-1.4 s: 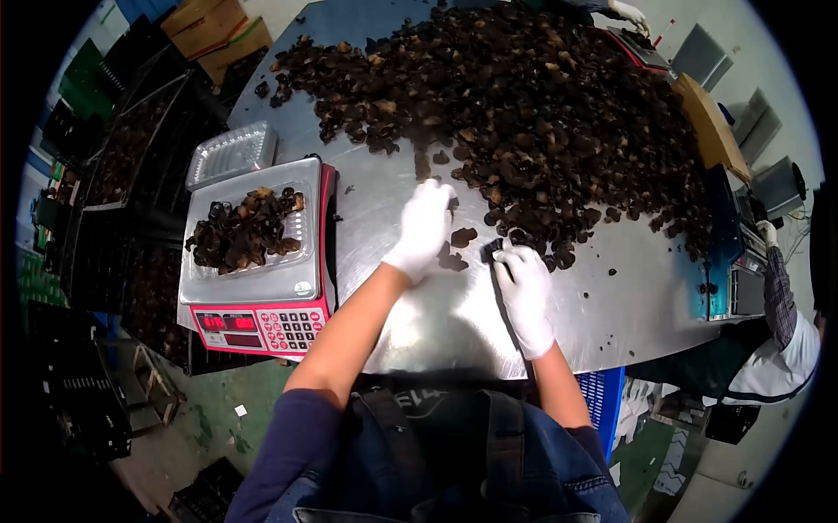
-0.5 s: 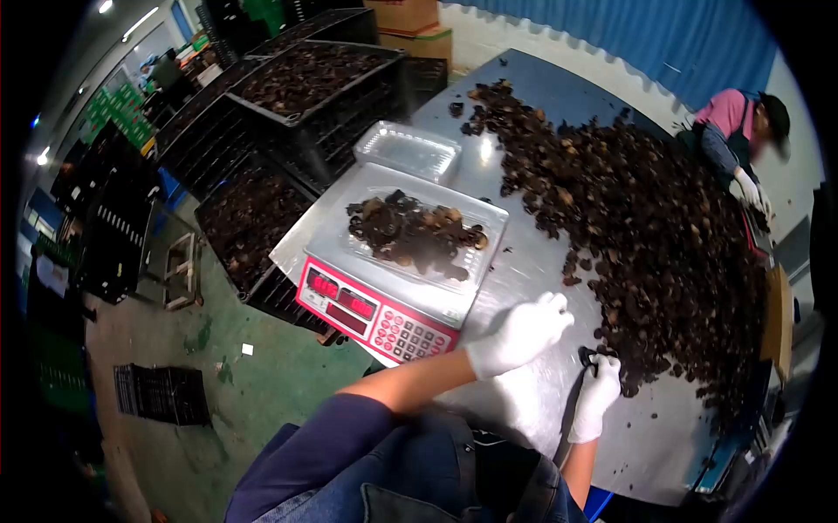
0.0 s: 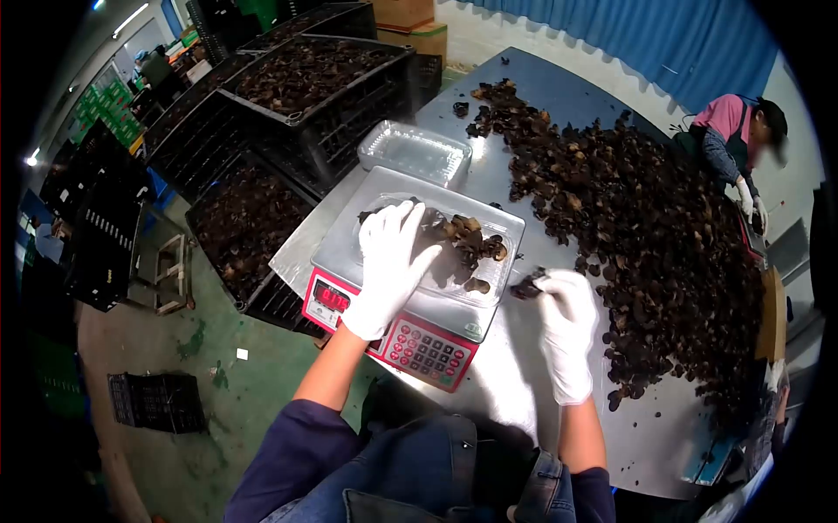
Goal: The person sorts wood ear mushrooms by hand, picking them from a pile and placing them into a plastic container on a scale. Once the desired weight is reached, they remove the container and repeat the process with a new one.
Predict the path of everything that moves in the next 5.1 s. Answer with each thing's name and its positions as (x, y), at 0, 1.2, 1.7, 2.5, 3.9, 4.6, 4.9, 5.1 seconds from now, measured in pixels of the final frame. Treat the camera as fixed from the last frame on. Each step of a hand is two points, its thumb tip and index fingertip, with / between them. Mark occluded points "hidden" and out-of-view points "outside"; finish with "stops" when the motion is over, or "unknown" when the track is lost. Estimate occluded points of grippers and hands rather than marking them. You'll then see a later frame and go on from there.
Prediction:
clear plastic tray: (439, 246) (439, 243) (453, 249) (441, 243) (578, 350) (678, 460) stops
left hand: (436, 248)/(421, 207) (352, 211)/(347, 191) (422, 236)/(420, 196) (548, 363)/(555, 353) (558, 322)/(546, 281) (425, 143)/(426, 148) (399, 150)/(396, 152) (395, 157)/(392, 153)
right hand: (544, 297)/(542, 289) (490, 280)/(507, 247) (485, 257)/(482, 246) (586, 358)/(584, 338) (639, 368)/(628, 358) (675, 494)/(674, 485) (673, 501)/(670, 497) (675, 494)/(677, 488)

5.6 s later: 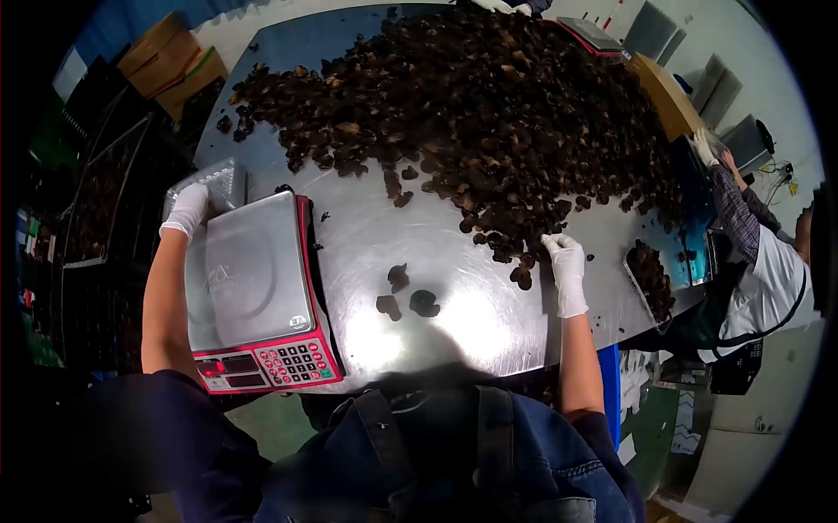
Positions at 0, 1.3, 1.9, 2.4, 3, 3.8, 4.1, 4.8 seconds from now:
clear plastic tray: (209, 191) (241, 292) (239, 284) stops
handful of wood ear mushrooms: hidden hidden hidden (459, 256) (458, 278) (470, 287) stops
left hand: (202, 204)/(207, 202) (259, 328)/(258, 311) (445, 319)/(405, 262) (443, 318)/(393, 260) (435, 267)/(412, 230) (461, 204)/(457, 193) (430, 222)/(427, 209) (429, 328)/(406, 247)
right hand: (547, 238)/(547, 239) (569, 288)/(571, 275) (464, 269)/(468, 241) (447, 318)/(440, 302) (484, 275)/(488, 251) (520, 271)/(519, 266) (503, 258)/(504, 246) (552, 349)/(587, 295)

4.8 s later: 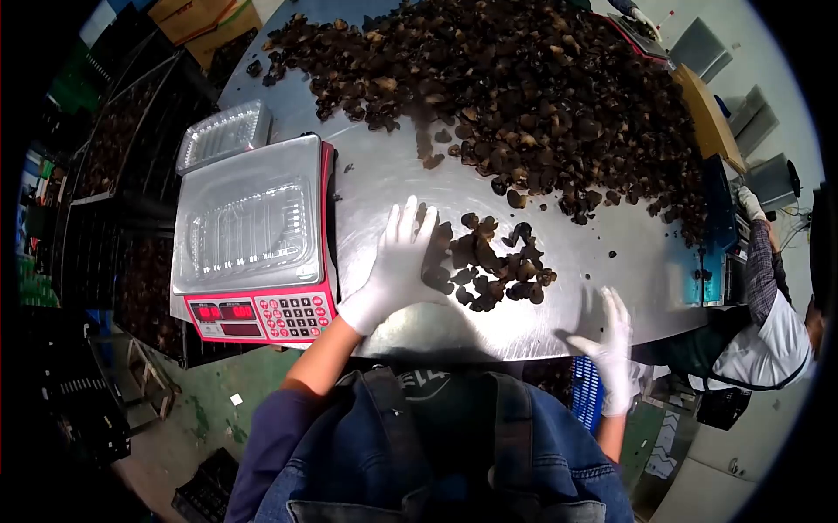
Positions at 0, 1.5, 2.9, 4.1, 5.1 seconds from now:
handful of wood ear mushrooms: (491, 261) (334, 171) (250, 224) stops
wood ear mushroom piece: hidden hidden (477, 189) (464, 224) hidden
left hand: (442, 298)/(431, 210) (315, 189)/(300, 141) (435, 295)/(431, 252) (365, 193)/(367, 175) (152, 236)/(160, 218)
right hand: (564, 341)/(607, 292) (337, 198)/(323, 151) (475, 200)/(476, 182) (457, 237)/(457, 210) (359, 133)/(356, 93)

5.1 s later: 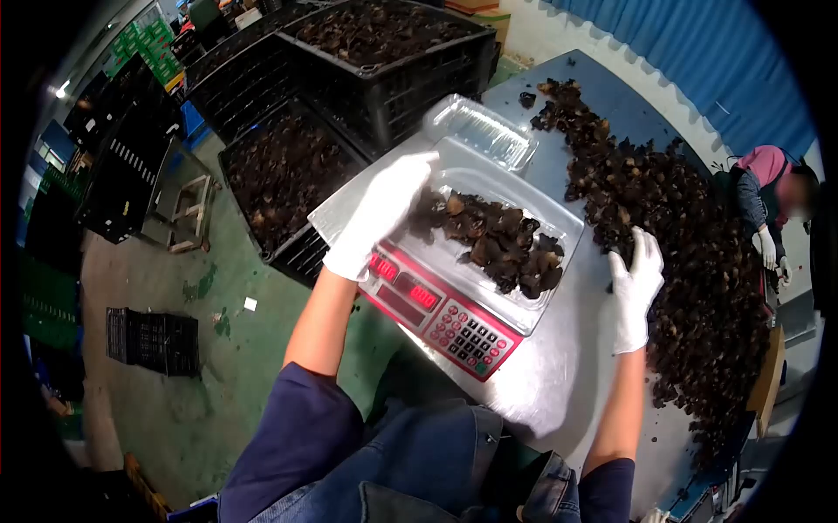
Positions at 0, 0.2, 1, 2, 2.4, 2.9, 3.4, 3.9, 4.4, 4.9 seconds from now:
clear plastic tray: (490, 235) (490, 235) (584, 316) (639, 505) (689, 488) (709, 473) (709, 473) hidden hidden hidden
handful of wood ear mushrooms: (491, 239) (491, 239) (584, 316) (640, 507) (692, 489) (712, 472) (712, 472) hidden hidden hidden
left hand: (425, 170)/(433, 159) (398, 161)/(406, 148) (558, 259)/(541, 238) (597, 510)/(617, 497) (603, 502)/(624, 486) (606, 372)/(620, 322) (606, 374)/(630, 337) (637, 346)/(653, 307) (589, 387)/(606, 367) (585, 395)/(601, 376)
right hand: (617, 255)/(637, 229) (617, 321)/(643, 302) (639, 336)/(616, 325) outside (653, 500)/(665, 496) (670, 326)/(694, 316) (672, 356)/(688, 348) (658, 337)/(687, 323) (608, 403)/(637, 380) (610, 419)/(626, 404)

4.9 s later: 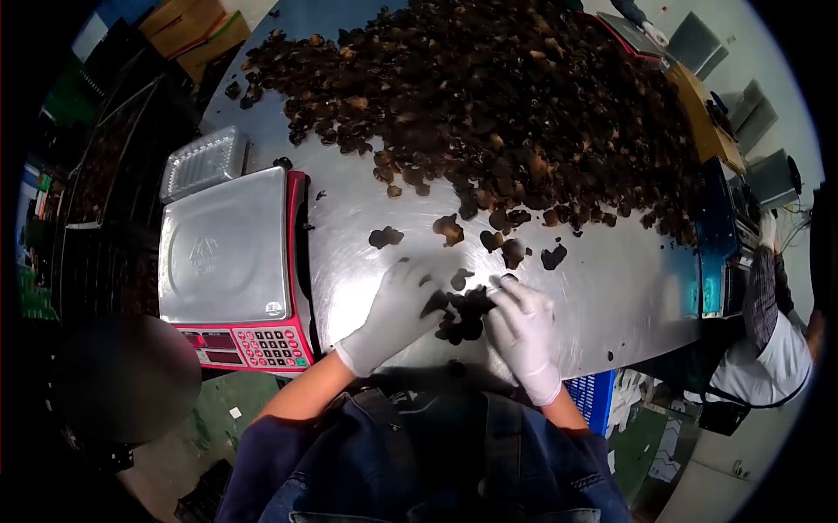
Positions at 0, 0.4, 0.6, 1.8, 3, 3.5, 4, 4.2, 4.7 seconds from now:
heap of wood ear mushrooms: (462, 314) (459, 294) stops
left hand: (439, 307)/(440, 276) (451, 263)/(453, 248) (435, 273)/(438, 260) (473, 252)/(473, 236) (456, 245)/(454, 243) (474, 222)/(469, 211) (499, 187)/(502, 172) (475, 178)/(479, 166) (476, 210)/(468, 208)
right hand: (491, 310)/(494, 284) (524, 301)/(529, 282) (521, 313)/(535, 290) (525, 227)/(541, 193) (504, 250)/(501, 242) (524, 261)/(529, 246) (540, 144)/(546, 136) (554, 176)/(562, 168) (540, 215)/(538, 207)

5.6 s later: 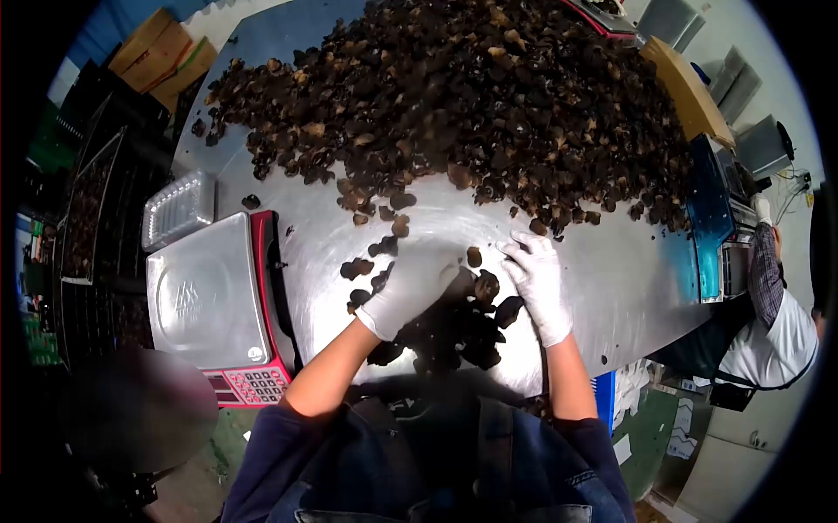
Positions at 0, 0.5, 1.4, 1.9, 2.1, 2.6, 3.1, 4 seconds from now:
clear plastic tray: hidden (179, 209) (182, 207) (186, 203) (185, 201) (185, 201) (177, 288) (203, 301)
left hand: (454, 271)/(454, 262) (154, 221)/(151, 200) (162, 213)/(173, 203) (173, 227)/(176, 219) (171, 227)/(175, 219) (167, 221)/(167, 216) (176, 324)/(175, 314) (436, 346)/(445, 286)
right hand: (507, 269)/(511, 252) (590, 389)/(592, 385) (494, 264)/(491, 254) (473, 275)/(466, 266) (475, 271)/(473, 268) (574, 391)/(584, 384) (477, 270)/(491, 239) (447, 350)/(450, 303)

